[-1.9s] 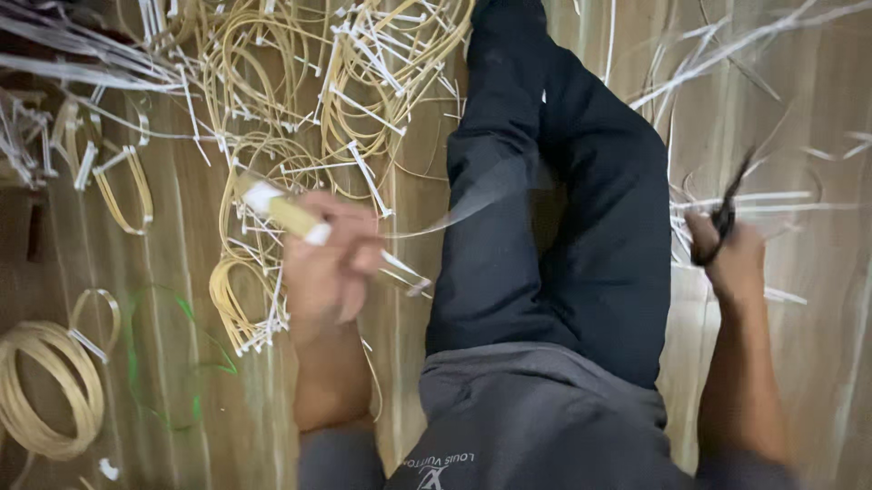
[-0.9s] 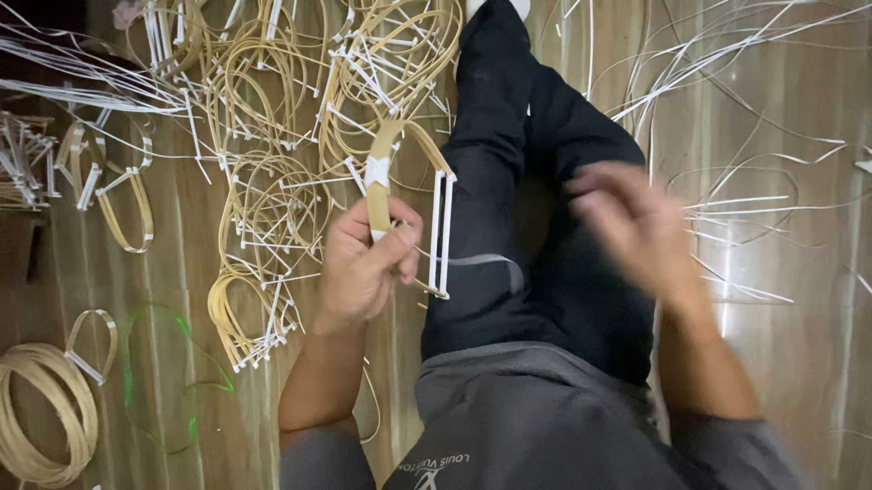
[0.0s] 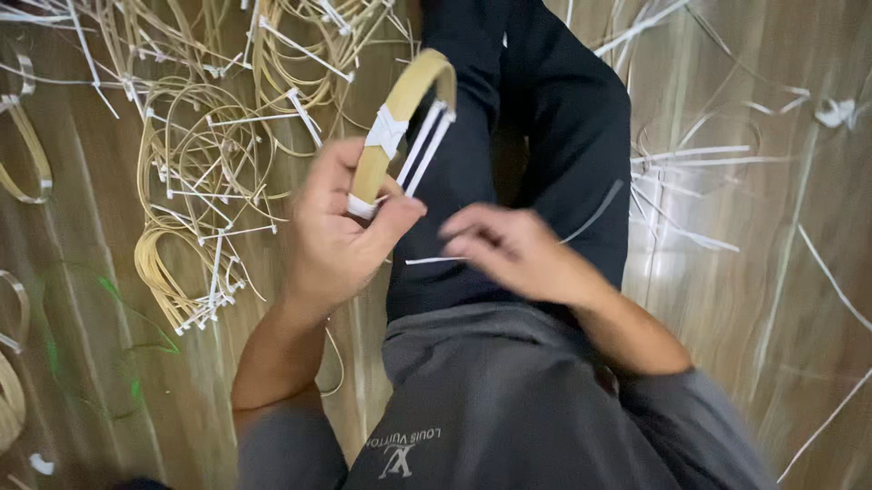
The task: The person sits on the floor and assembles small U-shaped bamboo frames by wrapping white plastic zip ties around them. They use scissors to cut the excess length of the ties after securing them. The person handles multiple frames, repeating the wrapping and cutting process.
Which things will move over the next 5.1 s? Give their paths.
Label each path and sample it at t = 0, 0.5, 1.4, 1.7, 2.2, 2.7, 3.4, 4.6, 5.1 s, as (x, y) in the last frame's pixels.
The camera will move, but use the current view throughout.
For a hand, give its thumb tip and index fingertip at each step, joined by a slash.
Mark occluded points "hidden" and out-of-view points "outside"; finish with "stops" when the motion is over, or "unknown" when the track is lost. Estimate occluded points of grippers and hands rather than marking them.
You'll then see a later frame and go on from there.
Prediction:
U-shaped bamboo frame with white bindings: (392, 129) (427, 203) (374, 195) (324, 122) (296, 144) (336, 147) (355, 154) (439, 160) (432, 158)
left hand: (399, 195)/(388, 171) (389, 134)/(418, 105) (307, 113)/(327, 114) (311, 135)/(340, 143) (285, 169)/(319, 175) (322, 194)/(353, 199) (340, 201)/(364, 207) (416, 243)/(418, 250) (416, 236)/(428, 242)
right hand: (455, 243)/(445, 232) (450, 282)/(434, 252) (413, 248)/(405, 233) (410, 249)/(403, 235) (401, 254)/(388, 235) (398, 256)/(384, 234) (401, 259)/(390, 246) (432, 198)/(421, 167) (432, 177)/(419, 146)

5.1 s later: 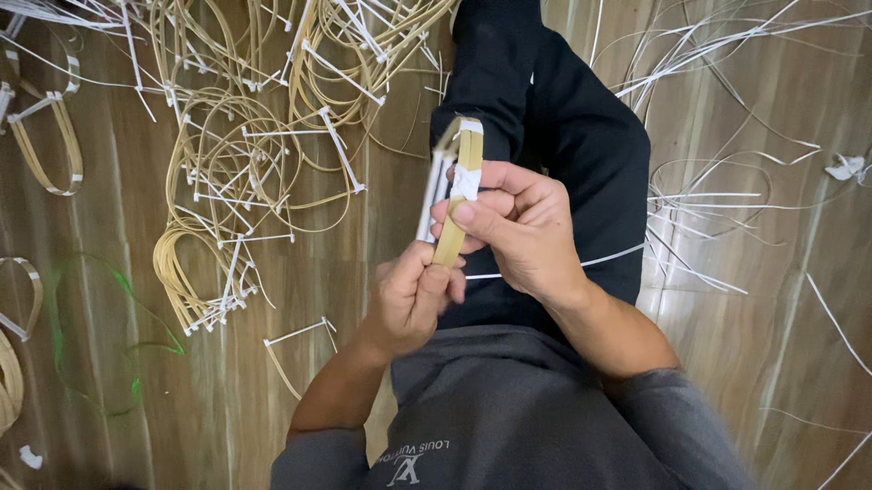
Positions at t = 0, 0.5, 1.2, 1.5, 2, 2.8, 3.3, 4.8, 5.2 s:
U-shaped bamboo frame with white bindings: (465, 188) (464, 183) (212, 165) (231, 149) (428, 182) (471, 211) (446, 195) (472, 190) (575, 251)
thin white plastic strip: (586, 264) (586, 264) (586, 264) (532, 268) (533, 259) (482, 274) (464, 259) (450, 268) (485, 257)
left hand: (442, 260)/(451, 266) (440, 248)/(452, 257) (211, 197)/(242, 197) (240, 199)/(272, 208) (402, 241)/(408, 254) (444, 266)/(441, 273) (422, 247)/(423, 253) (422, 241)/(433, 261) (491, 276)/(495, 300)
right hand: (465, 207)/(454, 176) (460, 204)/(450, 171) (461, 277)/(457, 259) (459, 285)/(458, 269) (463, 292)/(466, 288) (520, 271)/(513, 254) (503, 271)/(493, 246) (480, 261)/(474, 248) (478, 228)/(472, 222)

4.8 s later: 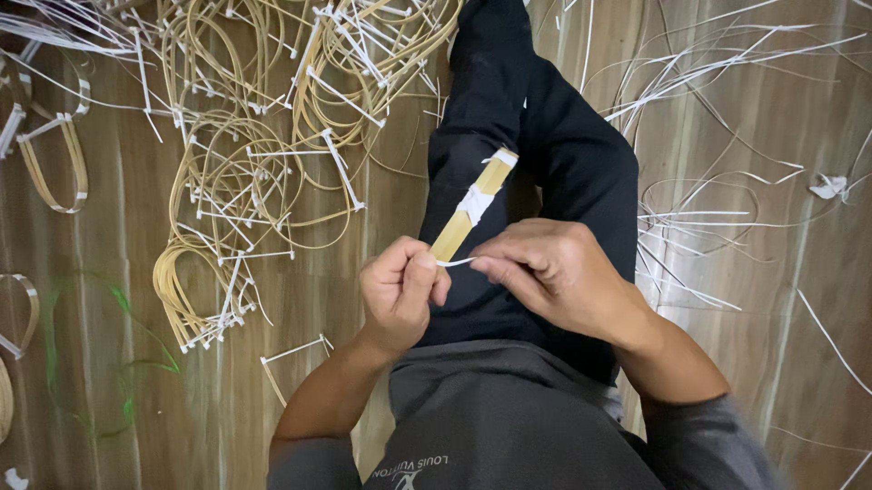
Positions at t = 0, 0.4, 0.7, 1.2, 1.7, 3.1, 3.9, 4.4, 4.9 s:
U-shaped bamboo frame with white bindings: (474, 204) (573, 261) (558, 261) (519, 208) (508, 180) (567, 257) (520, 110) (559, 189) (534, 196)
thin white plastic strip: (461, 261) (485, 255) (471, 257) (366, 205) (445, 329) (592, 279) (535, 242) (533, 228) (556, 258)
left hand: (427, 252)/(437, 272) (493, 285)/(496, 309) (482, 280)/(497, 306) (464, 263)/(476, 270) (459, 221)/(464, 234) (524, 272)/(517, 279) (465, 139)/(467, 162) (501, 221)/(494, 240) (473, 235)/(469, 257)
right hand: (482, 270)/(477, 258) (481, 239)/(475, 233) (464, 243)/(461, 234) (508, 299)/(497, 247) (466, 330)/(458, 313) (675, 234)/(651, 225) (547, 298)/(536, 288) (552, 232)/(545, 220) (615, 314)/(620, 255)

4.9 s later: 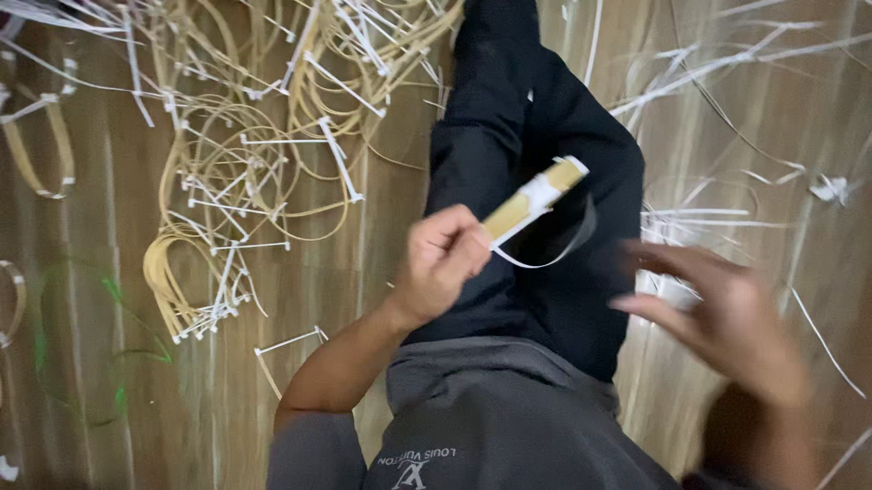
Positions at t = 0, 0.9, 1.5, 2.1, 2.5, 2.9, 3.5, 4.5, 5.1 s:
U-shaped bamboo frame with white bindings: (538, 195) (522, 221) (577, 272) (540, 207) (553, 187) (499, 167) (437, 131) (559, 218) (489, 155)
thin white plastic strip: (559, 257) (488, 260) (501, 255) (441, 232) (474, 264) (462, 271) (456, 201) (484, 243) (503, 239)
left hand: (476, 232)/(471, 255) (473, 263)/(477, 280) (496, 292)/(499, 313) (491, 267)/(500, 261) (506, 258)/(500, 248) (472, 237)/(463, 239) (411, 200)/(406, 216) (499, 265)/(505, 271) (459, 219)/(461, 224)
right hand: (617, 314)/(623, 255) (501, 268)/(490, 277) (493, 238)/(488, 243) (517, 268)/(520, 223) (489, 279)/(489, 261) (503, 257)/(501, 240) (570, 255)/(585, 208) (494, 236)/(489, 218) (514, 283)/(506, 266)

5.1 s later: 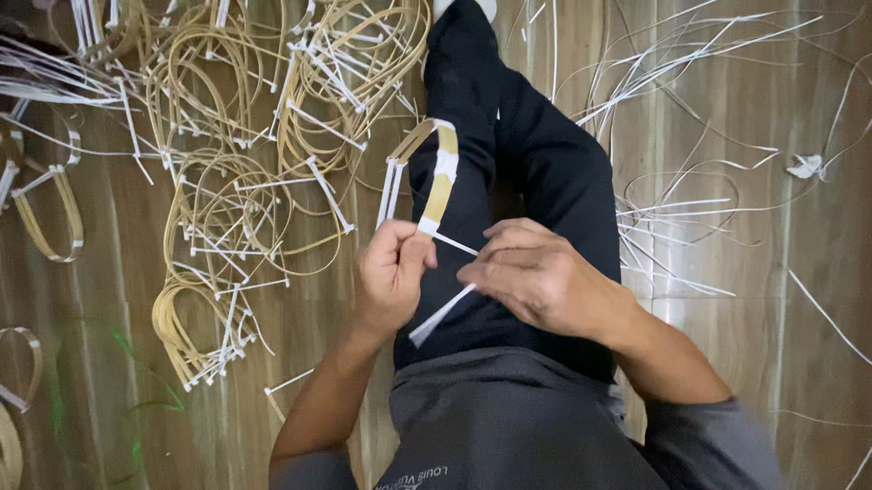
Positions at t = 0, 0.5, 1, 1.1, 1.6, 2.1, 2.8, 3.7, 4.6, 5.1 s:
U-shaped bamboo frame with white bindings: (443, 170) (377, 161) (459, 188) (504, 210) (515, 200) (452, 164) (440, 189) (450, 308) (488, 347) (480, 358)
thin white plastic strip: (463, 249) (432, 244) (452, 260) (471, 265) (436, 241) (461, 255) (435, 258) (421, 227) (525, 306) (533, 321)
left hand: (422, 235)/(425, 239) (360, 218)/(369, 239) (443, 259)/(433, 269) (463, 277)/(460, 285) (461, 261)/(478, 267) (430, 234)/(434, 232) (404, 249)/(408, 266) (411, 231)/(416, 220) (471, 286)/(460, 257) (485, 302)/(483, 293)
right hand: (476, 291)/(464, 275) (475, 291)/(472, 270) (472, 263)/(469, 259) (471, 244)/(467, 242) (464, 241)/(457, 217) (486, 291)/(470, 277) (463, 259)/(451, 245) (541, 206)/(527, 188) (489, 272)/(473, 260) (490, 276)/(473, 264)

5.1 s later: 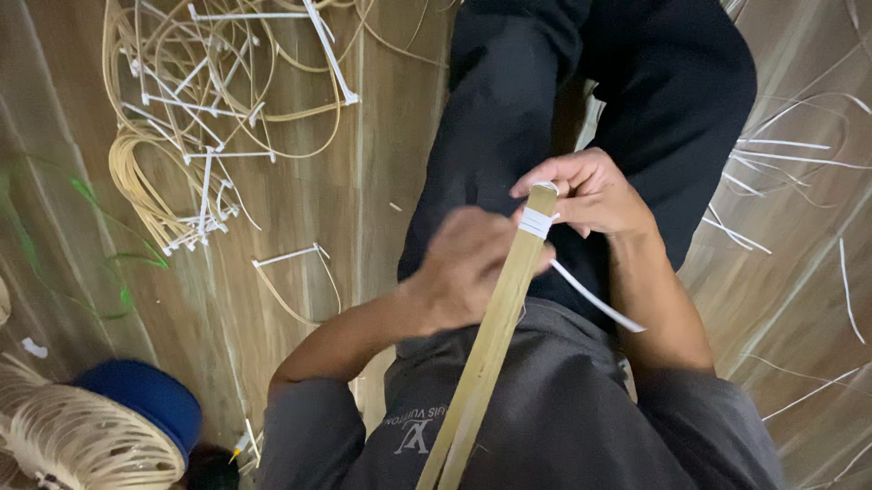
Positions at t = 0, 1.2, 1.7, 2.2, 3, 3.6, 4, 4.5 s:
U-shaped bamboo frame with white bindings: (504, 306) (496, 311) (486, 311) (478, 308) (461, 301) (456, 302) (485, 306) (555, 315)
thin white plastic strip: (586, 293) (548, 223) (540, 221) (543, 215) (538, 214) (530, 245) (468, 195) (491, 217)
left hand: (536, 264)/(539, 253) (519, 265)/(520, 246) (520, 256)/(521, 242) (534, 239)/(536, 226) (534, 206)/(532, 195) (523, 214)/(523, 198) (450, 191)/(436, 172) (454, 193)/(456, 197)
right hand: (541, 212)/(522, 190) (537, 223)/(519, 197) (538, 223)/(521, 193) (541, 220)/(525, 189) (537, 222)/(520, 180) (535, 221)/(519, 180) (502, 223)/(494, 183) (482, 237)/(472, 221)

